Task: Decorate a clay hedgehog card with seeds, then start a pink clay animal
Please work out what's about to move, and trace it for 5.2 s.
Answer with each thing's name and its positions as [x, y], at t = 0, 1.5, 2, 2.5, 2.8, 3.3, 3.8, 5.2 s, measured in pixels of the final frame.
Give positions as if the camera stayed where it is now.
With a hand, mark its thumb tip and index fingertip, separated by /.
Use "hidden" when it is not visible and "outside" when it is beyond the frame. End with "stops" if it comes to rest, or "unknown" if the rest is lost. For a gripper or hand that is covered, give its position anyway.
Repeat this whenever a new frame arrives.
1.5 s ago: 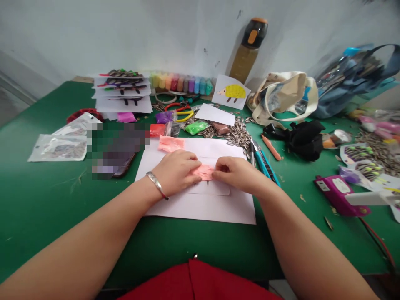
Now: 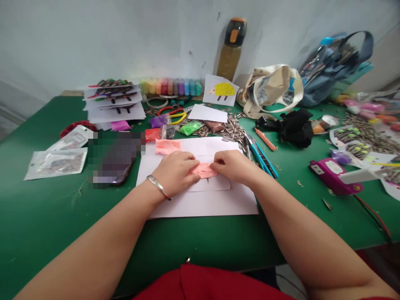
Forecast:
right hand: [215, 165]/[220, 170] [221, 164]/[209, 167] [218, 166]/[204, 167] [216, 166]/[203, 167] [219, 163]/[205, 162] [221, 164]/[205, 160] [219, 168]/[203, 165] [221, 168]/[203, 164]

